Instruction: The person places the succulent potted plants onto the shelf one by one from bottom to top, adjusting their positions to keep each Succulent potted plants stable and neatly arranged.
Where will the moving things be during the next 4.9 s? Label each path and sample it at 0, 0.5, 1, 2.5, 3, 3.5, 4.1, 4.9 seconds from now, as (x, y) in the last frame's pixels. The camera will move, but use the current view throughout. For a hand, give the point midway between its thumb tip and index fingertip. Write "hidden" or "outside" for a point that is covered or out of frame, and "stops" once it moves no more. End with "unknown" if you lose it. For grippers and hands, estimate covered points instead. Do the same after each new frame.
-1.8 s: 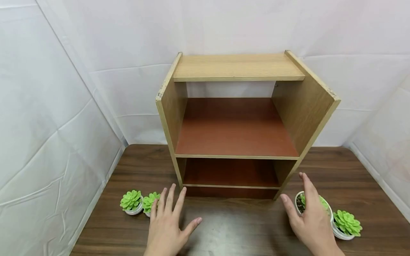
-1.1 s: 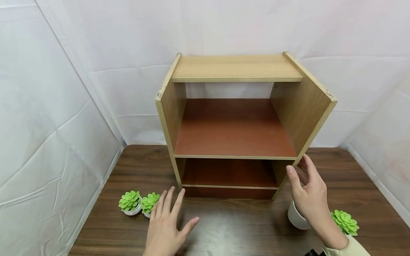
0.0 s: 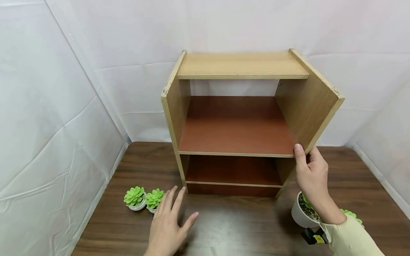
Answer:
left hand: (194, 197) (192, 197) (157, 190) (133, 190) (135, 191) (133, 196) (136, 196) (139, 196)

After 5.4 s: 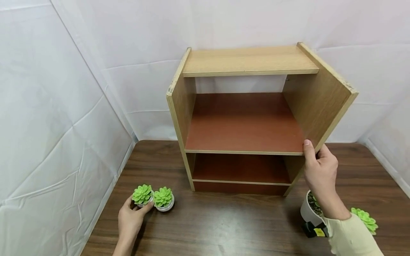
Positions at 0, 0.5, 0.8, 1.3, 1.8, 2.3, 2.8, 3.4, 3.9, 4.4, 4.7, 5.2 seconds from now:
small succulent in white pot: (143, 196) (143, 196) (142, 195) (139, 194) (136, 195) (135, 193) (141, 193) (147, 195) (156, 194) (164, 195) (168, 195) (175, 195)
left hand: (149, 194) (149, 194) (148, 194) (144, 193) (142, 194) (143, 191) (149, 192) (154, 193) (162, 194) (169, 196) (174, 196) (182, 196)

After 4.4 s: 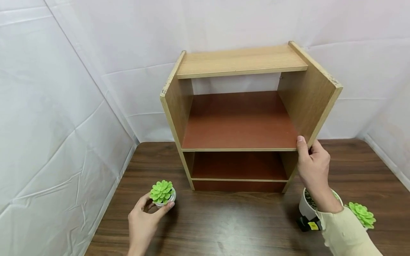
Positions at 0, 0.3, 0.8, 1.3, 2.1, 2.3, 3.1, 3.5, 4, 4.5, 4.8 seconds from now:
small succulent in white pot: (163, 193) (167, 193) (173, 193) (181, 193) (195, 187) (198, 187) (203, 184) (203, 182) (205, 179) (208, 176) (209, 175)
left hand: (169, 194) (173, 194) (181, 194) (187, 194) (201, 188) (204, 188) (208, 185) (209, 183) (210, 179) (213, 176) (214, 175)

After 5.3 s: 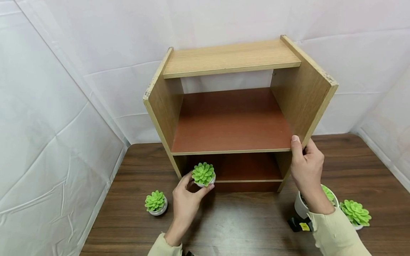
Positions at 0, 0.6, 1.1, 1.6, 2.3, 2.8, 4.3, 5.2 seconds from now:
small succulent in white pot: (204, 175) (206, 172) (208, 171) (209, 169) stops
left hand: (208, 175) (211, 172) (212, 171) (213, 170) (214, 170) (213, 169) (207, 174) (199, 182)

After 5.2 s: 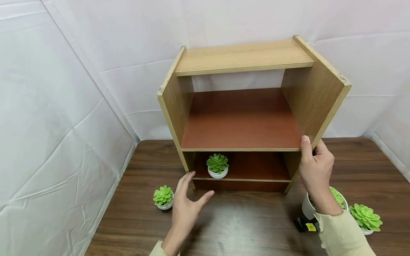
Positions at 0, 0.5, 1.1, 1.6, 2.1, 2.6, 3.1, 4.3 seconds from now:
left hand: (206, 179) (192, 182) (181, 185) (172, 186) (165, 186) (163, 188) (164, 190) (168, 194)

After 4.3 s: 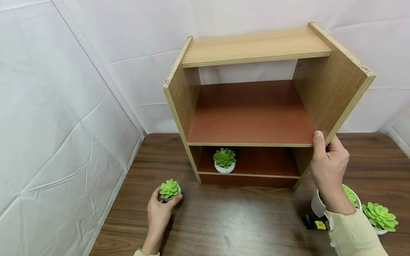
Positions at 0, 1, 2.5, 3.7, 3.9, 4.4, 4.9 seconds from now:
small succulent in white pot: (170, 191) (171, 190) (173, 190) (179, 189) (180, 189) (184, 189) (190, 189)
left hand: (174, 187) (174, 189) (176, 188) (183, 187) (184, 187) (189, 186) (197, 188)

